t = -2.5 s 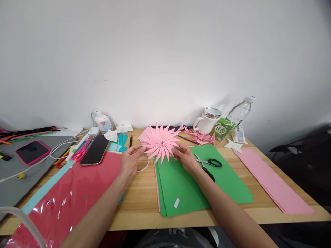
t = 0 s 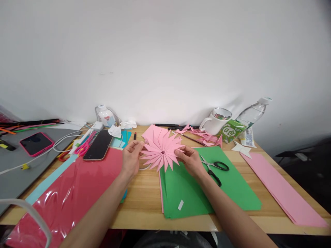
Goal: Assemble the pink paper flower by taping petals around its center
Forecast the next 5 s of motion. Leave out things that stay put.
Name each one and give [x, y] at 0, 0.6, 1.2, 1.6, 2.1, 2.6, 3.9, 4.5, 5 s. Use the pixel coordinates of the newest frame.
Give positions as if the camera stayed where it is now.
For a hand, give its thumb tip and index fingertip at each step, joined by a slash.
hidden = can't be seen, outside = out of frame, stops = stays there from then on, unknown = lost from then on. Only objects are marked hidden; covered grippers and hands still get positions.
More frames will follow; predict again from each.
pink paper flower: [162, 151] [169, 156] [170, 159] [168, 160] [165, 156] [164, 152] [158, 125] [114, 133] [105, 146]
left hand: [145, 143]/[144, 146] [151, 145]/[153, 144] [151, 146]/[152, 149] [154, 147]/[155, 151] [152, 146]/[152, 149] [151, 145]/[150, 147] [145, 146]/[147, 145] [146, 150]/[145, 148] [160, 163]/[159, 164]
right hand: [176, 152]/[177, 152] [181, 147]/[179, 151] [179, 147]/[179, 151] [180, 147]/[178, 151] [182, 147]/[180, 144] [186, 145]/[183, 142] [164, 133]/[165, 129] [121, 133]/[127, 132] [119, 143]/[124, 138]

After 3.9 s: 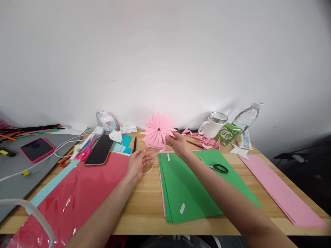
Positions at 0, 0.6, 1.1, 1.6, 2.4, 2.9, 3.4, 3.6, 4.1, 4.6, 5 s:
pink paper flower: [158, 130] [116, 137] [108, 151] [191, 139] [194, 160] [96, 152] [93, 151] stops
folded pink paper petal: hidden [176, 145] [176, 145] [176, 145] [176, 145] [176, 145] [176, 145] [176, 145] [175, 145] [173, 146] [167, 148]
left hand: [146, 150]/[148, 149] [147, 154]/[146, 152] [161, 167]/[160, 167] [159, 160]/[162, 158] [167, 152]/[174, 158] [93, 148]/[89, 148] unknown
right hand: [165, 137]/[166, 133] [122, 138]/[128, 137] [121, 147]/[125, 143] [203, 146]/[204, 146] [214, 156]/[210, 150] [170, 166]/[165, 161] [179, 146]/[175, 144] [184, 144]/[181, 142] [175, 146]/[175, 141] [175, 148]/[172, 145] [168, 152]/[167, 148]

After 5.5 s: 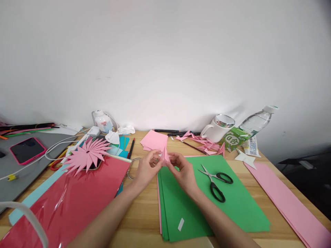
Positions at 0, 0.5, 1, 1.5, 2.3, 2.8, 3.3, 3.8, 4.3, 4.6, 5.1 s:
folded pink paper petal: [164, 156] [165, 158] [171, 158] [169, 161] [166, 160] [161, 158] [166, 163] [165, 174] [168, 170] [168, 172] [169, 167]
folded pink paper petal: hidden [210, 150] [210, 150] [210, 150] [210, 150] [209, 151] [190, 152] [174, 169] [176, 164] [175, 169] [175, 165]
left hand: [163, 160]/[162, 153] [163, 162]/[164, 161] [170, 166]/[171, 161] [170, 163]/[169, 165] [170, 163]/[165, 164] [165, 162]/[166, 162] [168, 164]/[167, 171] [171, 166]/[172, 176] [172, 170]/[174, 178] [172, 167]/[175, 171] [175, 170]/[175, 176]
right hand: [167, 162]/[167, 155] [166, 164]/[166, 160] [166, 163]/[168, 163] [171, 160]/[171, 159] [174, 158]/[172, 153] [209, 151]/[207, 149] [191, 156]/[188, 152] [169, 172]/[169, 170] [173, 167]/[172, 164] [175, 169]/[177, 167] [173, 163]/[174, 164]

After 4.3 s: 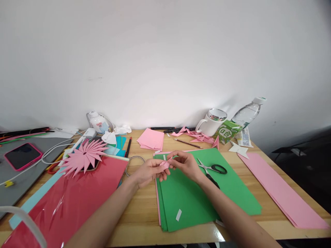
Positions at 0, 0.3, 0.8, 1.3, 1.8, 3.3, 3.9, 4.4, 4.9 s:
black-handled scissors: [208, 169] [208, 169] [208, 169] [208, 169] [208, 169] [208, 169] [205, 169] [185, 156] [163, 163]
folded pink paper petal: [164, 165] [164, 167] [165, 163] [163, 164] [162, 167] [166, 163] [154, 153] stops
folded pink paper petal: [170, 159] [169, 163] [169, 159] [168, 158] [166, 163] [169, 157] [152, 149] stops
left hand: [168, 165]/[170, 173] [168, 162]/[171, 166] [170, 165]/[171, 171] [170, 167]/[169, 176] [171, 170]/[167, 178] [170, 162]/[167, 169] [159, 153]/[158, 156] [158, 153]/[157, 154] [158, 154]/[159, 153]
right hand: [168, 162]/[168, 159] [171, 164]/[172, 162] [168, 158]/[170, 160] [168, 162]/[170, 157] [168, 163]/[169, 161] [173, 157]/[170, 151] [217, 178]/[206, 170] [185, 163]/[181, 153] [160, 171]/[160, 158]

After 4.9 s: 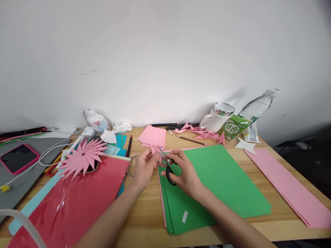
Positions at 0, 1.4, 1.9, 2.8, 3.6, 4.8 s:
black-handled scissors: [168, 165] [172, 164] [173, 164] stops
folded pink paper petal: [155, 152] [160, 154] [160, 155] [161, 155] [162, 157] [163, 158]
folded pink paper petal: [154, 148] [158, 150] [159, 150] [159, 151] [162, 152] [161, 153]
left hand: [162, 154]/[162, 153] [166, 155]/[165, 158] [167, 157]/[166, 159] [167, 157]/[167, 160] [168, 158]/[167, 164] [168, 158]/[167, 166]
right hand: [164, 171]/[164, 157] [168, 171]/[165, 155] [171, 169]/[165, 156] [177, 168]/[167, 156] [169, 170]/[167, 154] [177, 167]/[167, 156]

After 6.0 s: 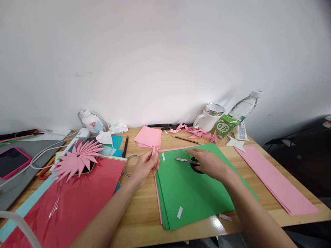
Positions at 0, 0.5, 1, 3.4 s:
folded pink paper petal: [214, 138] [214, 137] [198, 133] hidden
right hand: [198, 165]/[186, 153] [209, 137]/[216, 135] [196, 135]/[198, 135] [197, 164]/[189, 157]

